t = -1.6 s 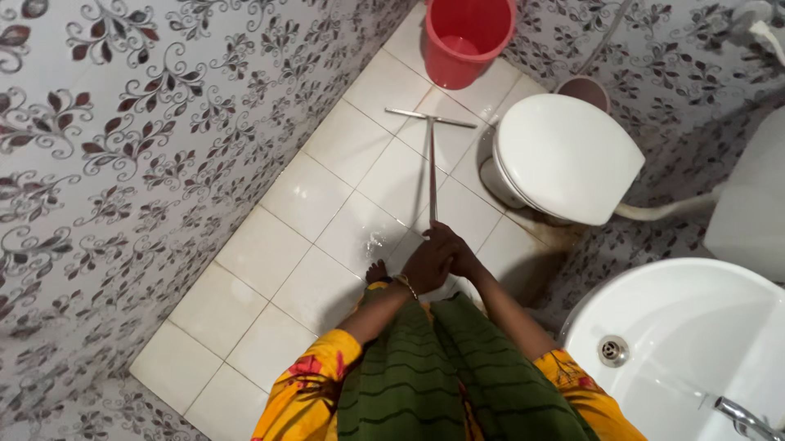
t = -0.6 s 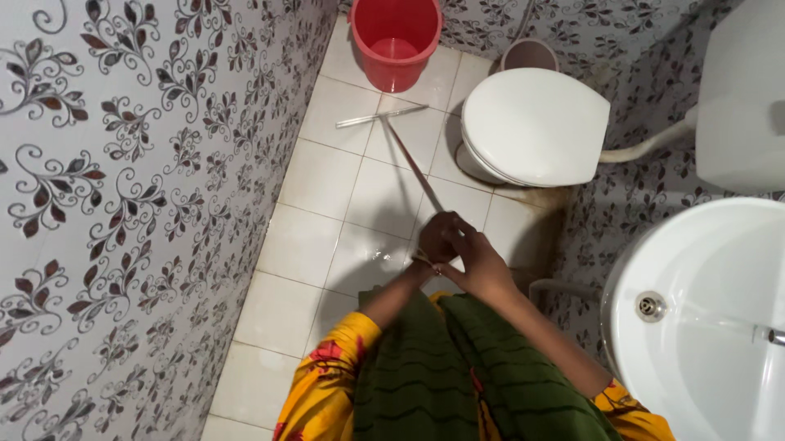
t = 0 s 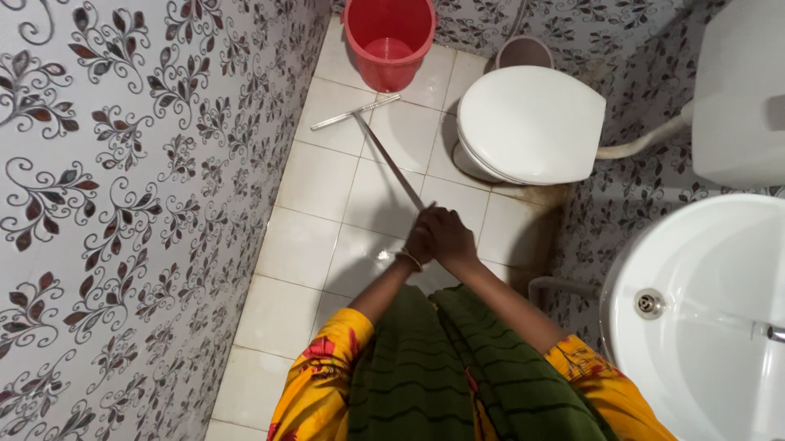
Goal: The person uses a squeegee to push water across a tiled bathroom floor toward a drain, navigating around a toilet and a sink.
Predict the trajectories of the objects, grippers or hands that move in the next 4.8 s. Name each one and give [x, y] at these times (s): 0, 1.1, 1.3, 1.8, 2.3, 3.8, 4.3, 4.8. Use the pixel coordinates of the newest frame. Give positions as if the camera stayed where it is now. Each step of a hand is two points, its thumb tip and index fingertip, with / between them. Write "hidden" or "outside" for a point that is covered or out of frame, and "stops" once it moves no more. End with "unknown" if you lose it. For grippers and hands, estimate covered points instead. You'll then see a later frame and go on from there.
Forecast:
long-handled metal floor squeegee: [389, 159] [407, 167] [432, 179] [442, 154] [443, 204] [420, 214] [417, 216] [409, 193]
left hand: [447, 236]/[447, 215] [457, 241]/[455, 223] [481, 261]/[474, 231] [468, 237]/[470, 219] [484, 288]/[484, 273] [476, 281]/[474, 271] [462, 279]/[459, 269] [475, 260]/[463, 254]
right hand: [421, 231]/[424, 222] [437, 254]/[439, 235] [463, 260]/[469, 245] [460, 237]/[458, 223] [485, 282]/[478, 262] [470, 289]/[464, 263] [463, 294]/[457, 266] [478, 278]/[473, 263]

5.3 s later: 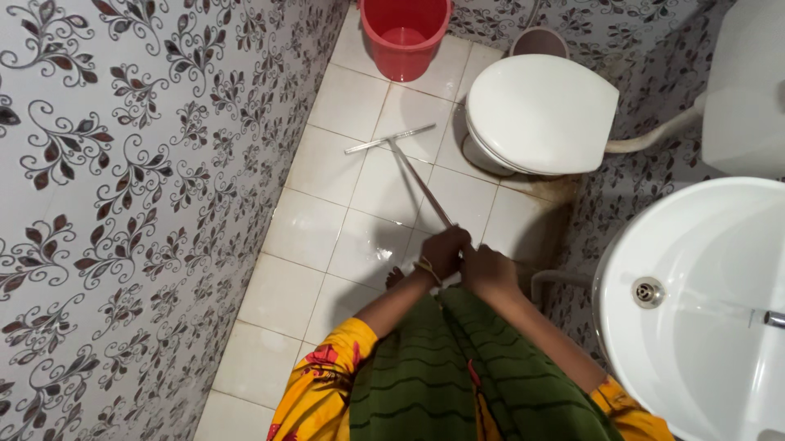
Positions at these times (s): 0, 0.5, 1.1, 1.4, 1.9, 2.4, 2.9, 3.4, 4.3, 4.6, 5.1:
long-handled metal floor squeegee: [420, 183] [425, 191] [408, 147] [429, 167] [446, 136] [453, 190] [417, 151] [456, 242] [465, 246] [441, 222] [427, 222]
left hand: [463, 254]/[466, 245] [478, 264]/[484, 251] [445, 223]/[449, 210] [482, 249]/[486, 237] [489, 217]/[497, 200] [496, 281]/[508, 273] [451, 230]/[459, 213] [517, 338]/[521, 320] [528, 339]/[529, 316] [491, 298]/[492, 279] [487, 324]/[484, 305]
right hand: [466, 264]/[472, 253] [494, 280]/[478, 255] [448, 240]/[446, 222] [488, 263]/[483, 239] [492, 224]/[486, 207] [513, 299]/[511, 285] [461, 241]/[452, 224] [528, 357]/[521, 322] [539, 359]/[535, 326] [495, 316]/[495, 291] [490, 340]/[490, 309]

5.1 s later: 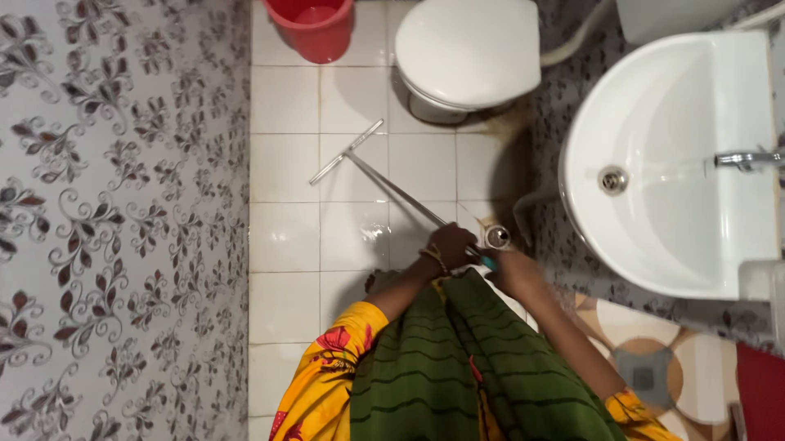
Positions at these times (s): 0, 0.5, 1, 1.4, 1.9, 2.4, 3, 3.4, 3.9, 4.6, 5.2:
long-handled metal floor squeegee: [395, 189] [394, 194] [387, 192] [441, 232] [385, 171] [446, 224] [426, 174] [449, 224] [437, 192] [467, 243] [491, 245]
left hand: [481, 265]/[474, 248] [468, 272]/[466, 255] [462, 267]/[461, 255] [515, 320]/[530, 305] [435, 241]/[440, 229] [522, 312]/[528, 298] [473, 253]/[473, 248] [511, 313]/[509, 304] [497, 265]/[495, 256] [527, 333]/[543, 315] [557, 319]/[553, 308]
right hand: [486, 277]/[478, 249] [479, 289]/[479, 265] [466, 274]/[465, 258] [537, 336]/[535, 318] [437, 267]/[439, 239] [543, 329]/[538, 304] [476, 269]/[478, 256] [523, 335]/[523, 315] [501, 282]/[505, 267] [540, 346]/[542, 329] [570, 337]/[566, 318]

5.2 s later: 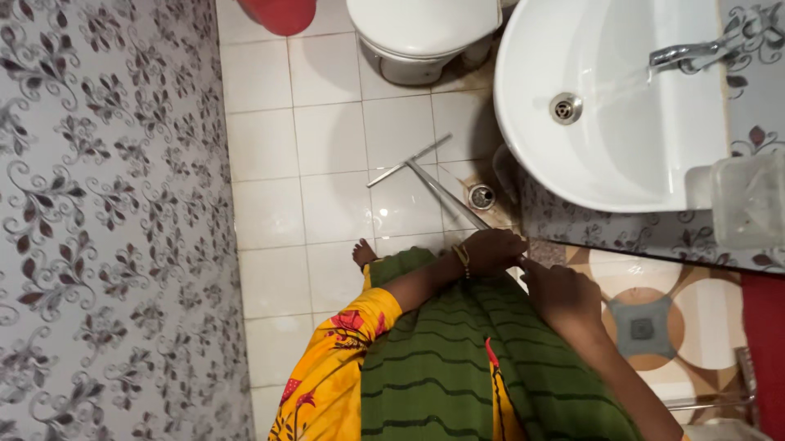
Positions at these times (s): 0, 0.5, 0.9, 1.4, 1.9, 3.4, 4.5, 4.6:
long-handled metal floor squeegee: [449, 195] [437, 171] [454, 184] [462, 168] [460, 187] [454, 180] [433, 160] [434, 161]
left hand: [520, 265]/[516, 254] [495, 237]/[499, 228] [518, 263]/[533, 253] [512, 238]/[522, 231] [527, 264]/[527, 251] [505, 247]/[511, 230] [471, 234]/[484, 223] [468, 234]/[481, 223]
right hand: [526, 277]/[522, 259] [505, 265]/[502, 242] [540, 276]/[534, 251] [527, 264]/[522, 238] [542, 291]/[536, 264] [524, 271]/[513, 249] [487, 261]/[483, 235] [487, 263]/[483, 235]

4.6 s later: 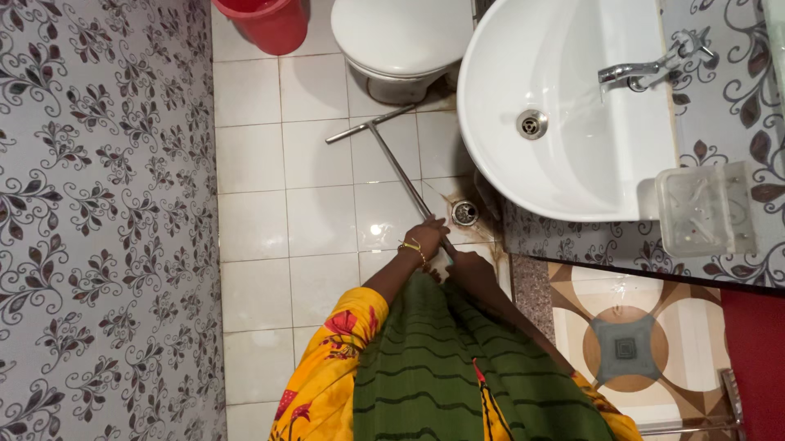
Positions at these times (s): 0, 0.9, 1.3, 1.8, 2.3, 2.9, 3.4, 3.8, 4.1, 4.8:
long-handled metal floor squeegee: [400, 170] [407, 165] [452, 217] [404, 169] [451, 214] [394, 166] [445, 208] [412, 164] [408, 176] [384, 168]
left hand: [435, 243]/[448, 232] [447, 234]/[459, 223] [528, 292]/[528, 273] [447, 239]/[456, 224] [526, 289]/[535, 264] [448, 243]/[448, 215] [520, 274]/[525, 246] [471, 238]/[467, 213] [474, 256]/[465, 236] [437, 235]/[436, 214]
right hand: [450, 270]/[447, 243] [469, 264]/[454, 229] [544, 302]/[548, 287] [463, 268]/[461, 244] [554, 298]/[552, 284] [456, 262]/[457, 240] [535, 285]/[543, 264] [471, 259]/[471, 232] [477, 276]/[474, 246] [445, 258]/[443, 236]

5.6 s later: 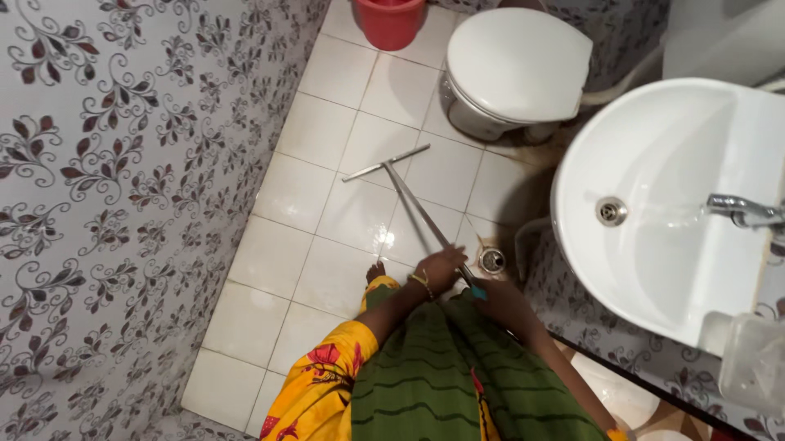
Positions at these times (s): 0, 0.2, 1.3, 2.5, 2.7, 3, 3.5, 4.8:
long-handled metal floor squeegee: [418, 207] [376, 161] [380, 120] [370, 105] [361, 88] [389, 107] [385, 70] [394, 66]
left hand: [458, 275]/[464, 257] [425, 231]/[422, 208] [416, 210]/[416, 178] [417, 187]/[414, 149] [413, 169]/[407, 139] [442, 183]/[444, 163] [437, 145]/[437, 119] [449, 145]/[440, 129]
right hand: [476, 302]/[471, 281] [428, 248]/[427, 234] [403, 223]/[411, 207] [411, 183]/[416, 167] [403, 164]/[407, 151] [447, 185]/[455, 178] [437, 138]/[442, 128] [446, 149]/[442, 130]

